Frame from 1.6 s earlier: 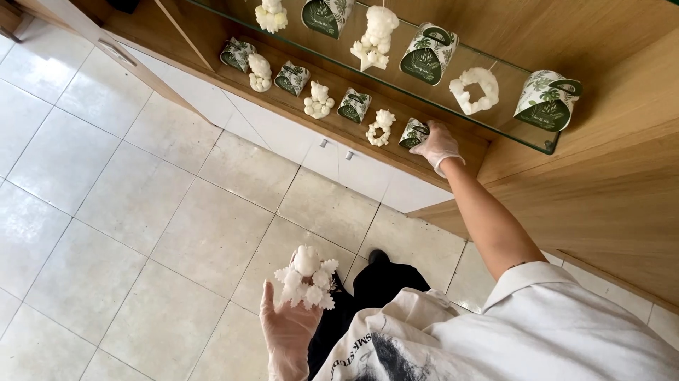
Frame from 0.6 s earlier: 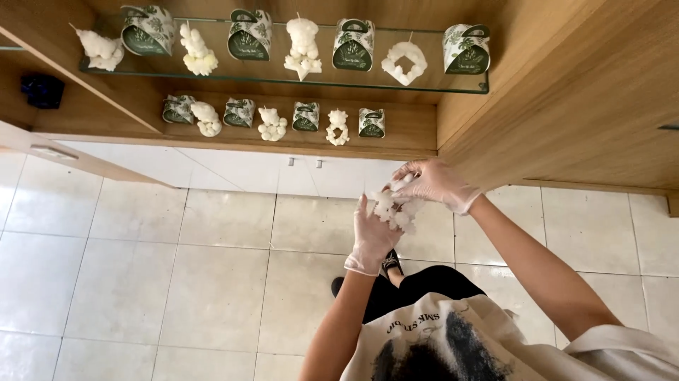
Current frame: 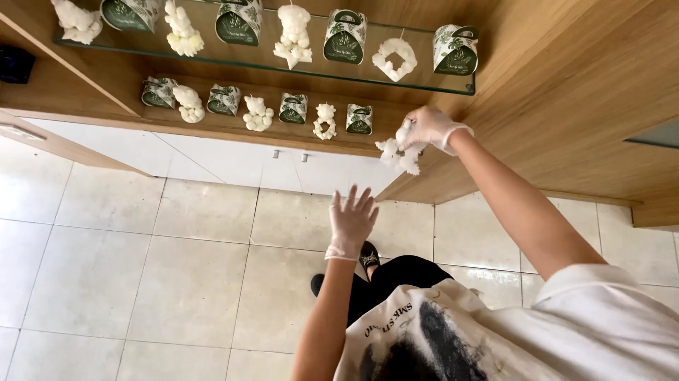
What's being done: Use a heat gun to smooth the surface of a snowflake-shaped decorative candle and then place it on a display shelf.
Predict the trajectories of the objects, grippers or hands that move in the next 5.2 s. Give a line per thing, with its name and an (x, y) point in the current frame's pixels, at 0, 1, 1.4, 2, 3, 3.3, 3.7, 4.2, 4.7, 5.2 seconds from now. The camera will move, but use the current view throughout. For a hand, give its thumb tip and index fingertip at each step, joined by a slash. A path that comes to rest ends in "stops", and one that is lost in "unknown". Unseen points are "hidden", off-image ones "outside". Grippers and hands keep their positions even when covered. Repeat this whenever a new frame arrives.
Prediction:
white snowflake candle: (401, 150) (388, 122) (387, 124) (394, 124) (396, 135) stops
left hand: (336, 193)/(357, 184) (267, 285)/(283, 270) (268, 284)/(283, 268) (265, 286)/(280, 270) (274, 294)/(294, 279) (254, 353)/(277, 333) outside outside outside outside
right hand: (398, 150)/(401, 125) (389, 119)/(392, 103) (389, 121)/(392, 106) (397, 110)/(400, 101) (385, 291)/(386, 272) (346, 343)/(345, 334) outside outside outside outside

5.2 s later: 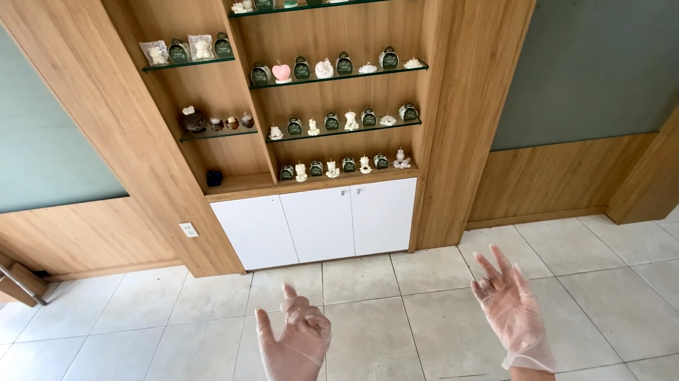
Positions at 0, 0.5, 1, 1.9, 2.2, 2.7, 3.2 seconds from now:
left hand: (260, 308)/(284, 290) (270, 301)/(300, 272) (309, 287)/(340, 264) (272, 304)/(303, 277) (268, 307)/(308, 285) (311, 290)/(343, 268) (355, 278)/(376, 271)
right hand: (514, 265)/(492, 249) (500, 272)/(497, 255) (560, 299)/(545, 286) (509, 286)/(497, 275) (498, 283)/(485, 274) (465, 264)/(450, 255) (450, 270)/(419, 253)

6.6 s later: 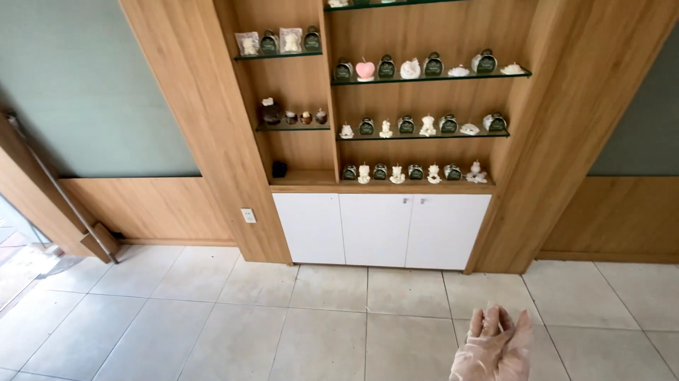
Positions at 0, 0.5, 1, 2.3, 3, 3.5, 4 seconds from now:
left hand: (510, 357)/(525, 338) (495, 355)/(509, 331) (523, 377)/(525, 338) outside/(567, 355) outside/(552, 347) (556, 376)/(548, 346) (567, 379)/(552, 337)
right hand: (529, 314)/(507, 319) (535, 338)/(527, 329) (542, 346)/(530, 329) (576, 344)/(553, 341) (567, 335)/(545, 336) (555, 330)/(537, 330) (554, 328)/(535, 329)

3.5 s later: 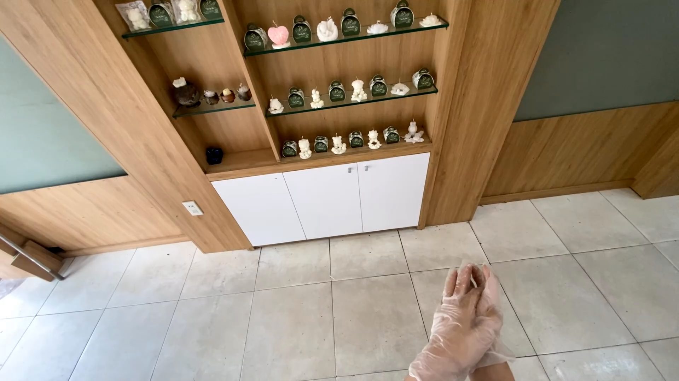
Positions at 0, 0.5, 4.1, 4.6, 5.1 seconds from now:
translucent disposable glove: hidden (411, 216) (427, 94) (639, 192) hidden
left hand: (491, 312)/(484, 285) (499, 312)/(486, 276) (395, 219)/(408, 213) outside outside

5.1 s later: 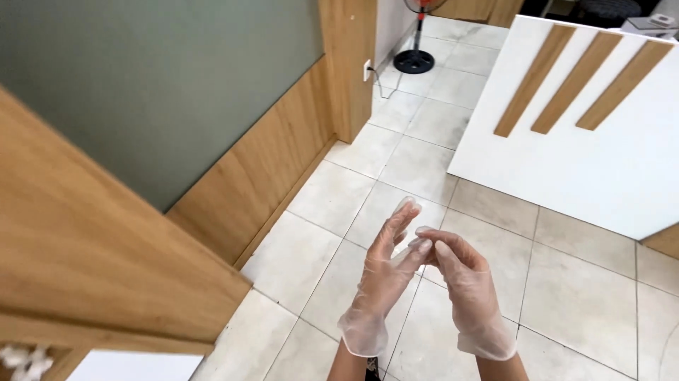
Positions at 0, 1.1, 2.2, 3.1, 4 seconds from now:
left hand: (428, 247)/(410, 205) outside outside outside outside
right hand: (437, 249)/(422, 238) outside outside outside outside

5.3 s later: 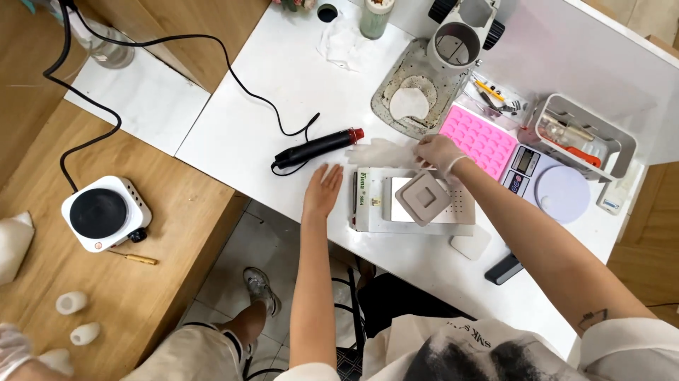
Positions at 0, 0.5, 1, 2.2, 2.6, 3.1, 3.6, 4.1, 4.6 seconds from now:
translucent disposable glove: hidden hidden (485, 202) (536, 255) (527, 263) (507, 237) (587, 293) (431, 122) (363, 110)
left hand: (321, 168)/(329, 164) (295, 120)/(303, 123) (483, 256)/(450, 223) (538, 285)/(522, 283) (541, 294)/(526, 286) (492, 245)/(500, 252) (561, 275)/(556, 296) (371, 107)/(376, 127) (325, 102)/(308, 106)
right hand: (413, 147)/(415, 150) (420, 149)/(424, 149) (475, 162)/(468, 157) (531, 247)/(511, 215) (524, 260)/(499, 222) (491, 241)/(473, 208) (585, 275)/(536, 257) (509, 139)/(499, 120) (401, 106)/(400, 100)

